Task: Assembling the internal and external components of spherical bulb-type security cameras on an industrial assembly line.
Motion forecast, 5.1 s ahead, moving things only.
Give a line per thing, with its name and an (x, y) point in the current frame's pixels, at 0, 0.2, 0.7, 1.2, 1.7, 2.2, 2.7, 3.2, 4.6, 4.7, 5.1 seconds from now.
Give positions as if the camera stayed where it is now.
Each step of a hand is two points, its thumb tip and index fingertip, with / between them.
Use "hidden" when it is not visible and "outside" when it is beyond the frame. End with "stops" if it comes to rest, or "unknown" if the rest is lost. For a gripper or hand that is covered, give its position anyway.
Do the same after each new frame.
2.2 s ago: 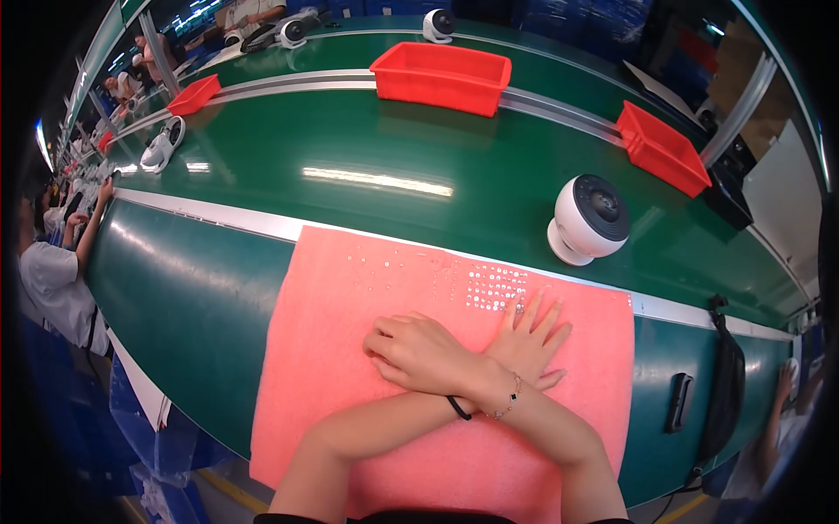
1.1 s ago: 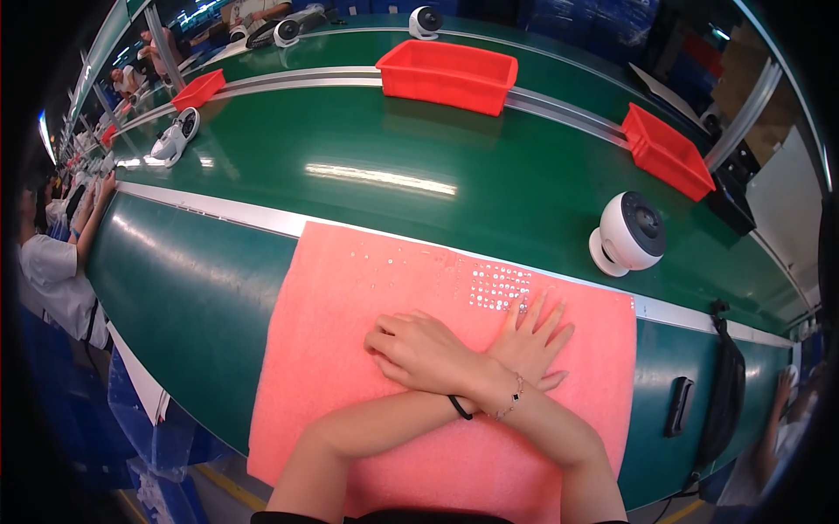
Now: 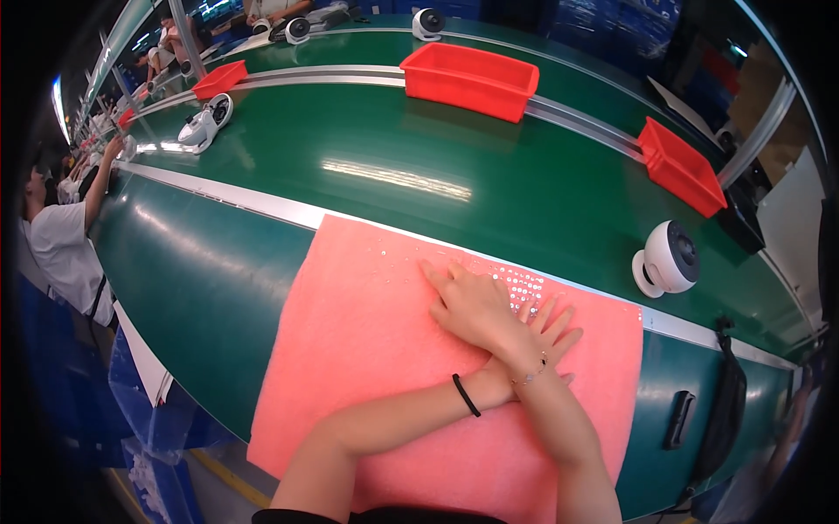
right hand: (440, 301)/(429, 260) (438, 305)/(424, 264) (434, 300)/(400, 269) (435, 301)/(396, 284) (434, 305)/(426, 261) (444, 299)/(442, 255) (445, 303)/(446, 257) (467, 253)/(459, 229) (440, 259)/(450, 251) (440, 257)/(451, 249) (442, 254)/(461, 249)

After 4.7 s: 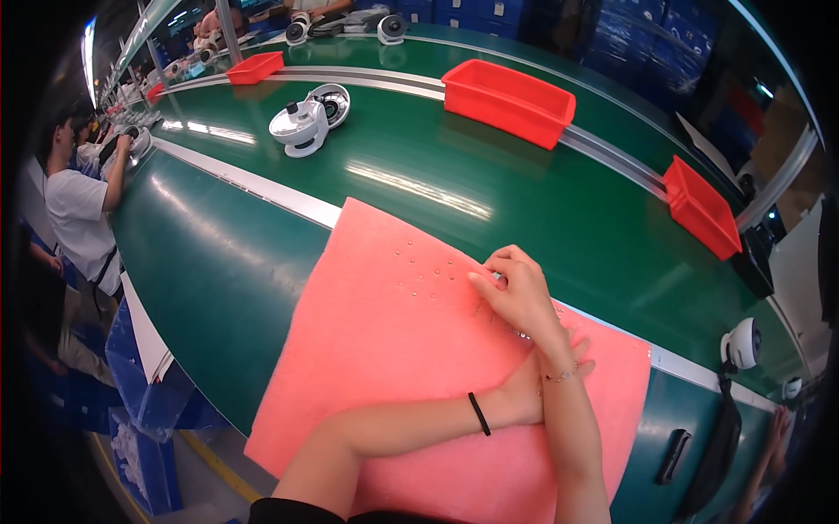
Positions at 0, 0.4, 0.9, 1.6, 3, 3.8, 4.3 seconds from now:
white spherical security camera with black face: (308, 122) (308, 122) (308, 122) (308, 122) (308, 122) (409, 138) (390, 206)
left hand: (574, 395)/(593, 359) (574, 397)/(594, 357) (576, 382)/(597, 349) (573, 393)/(594, 351) (580, 382)/(583, 357) (375, 142)/(374, 141) (279, 159)/(329, 177)
right hand: (475, 277)/(484, 270) (476, 274)/(493, 271) (477, 272)/(492, 266) (473, 273)/(476, 258) (485, 259)/(493, 216) (595, 274)/(610, 210) (516, 287)/(503, 271)

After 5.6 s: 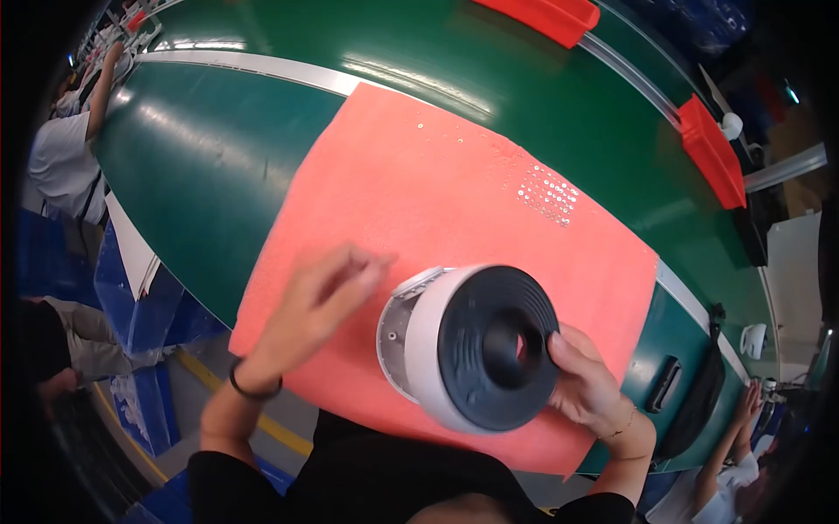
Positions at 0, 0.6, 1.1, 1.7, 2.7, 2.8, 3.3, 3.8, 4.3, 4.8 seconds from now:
white spherical security camera with black face: (472, 347) (471, 358) (462, 348) (464, 349) (461, 350) (460, 350) (470, 358) (534, 271) (602, 90) (601, 89)
left hand: (381, 278)/(389, 277) (437, 420)/(406, 329) (424, 403)/(399, 333) (433, 402)/(368, 388) (430, 397)/(373, 380) (426, 396)/(372, 379) (451, 394)/(431, 322) (449, 298)/(446, 179) (420, 35)/(472, 45) (469, 56)/(523, 58)
right hand: (554, 338)/(514, 324) (534, 370)/(524, 332) (509, 333)/(519, 320) (496, 325)/(531, 311) (478, 399)/(472, 370) (482, 414)/(466, 388) (495, 347)/(490, 284) (500, 300)/(555, 160) (501, 149)/(598, 80) (522, 138)/(621, 97)

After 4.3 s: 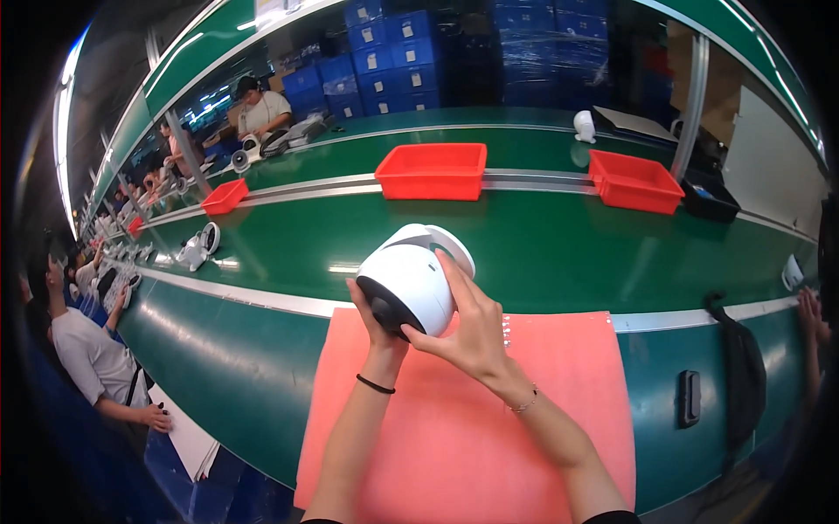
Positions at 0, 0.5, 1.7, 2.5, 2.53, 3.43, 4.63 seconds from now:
white spherical security camera with black face: (412, 283) (442, 263) (514, 265) stops
left hand: (344, 280)/(384, 261) (388, 268)/(425, 246) (425, 252)/(430, 248) (477, 280)/(476, 270) (476, 280)/(474, 269) (548, 341)/(560, 333) (572, 362)/(582, 364)
right hand: (408, 330)/(444, 253) (432, 311)/(479, 242) (557, 234)/(581, 226) (486, 277)/(449, 280) (485, 277)/(448, 281) (493, 289)/(484, 251) (461, 309)/(455, 313)

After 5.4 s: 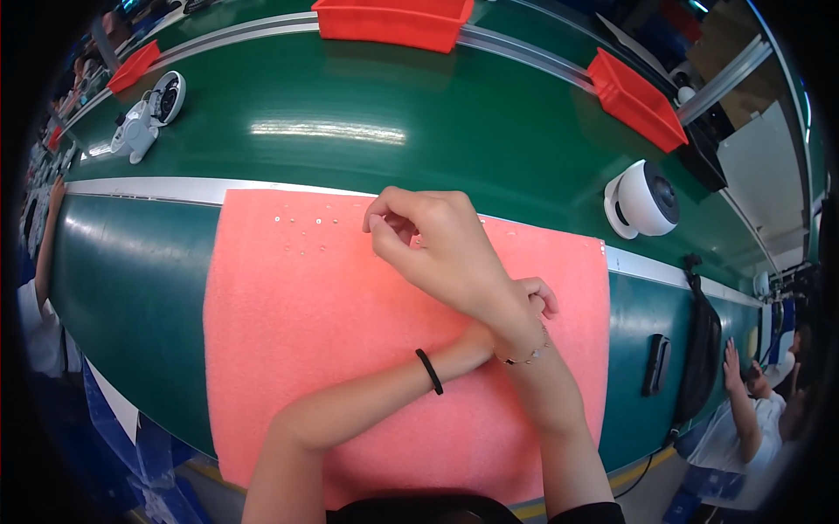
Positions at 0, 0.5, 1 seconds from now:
right hand: (385, 225)/(382, 226) (387, 258)/(392, 257) (384, 293)/(394, 286)

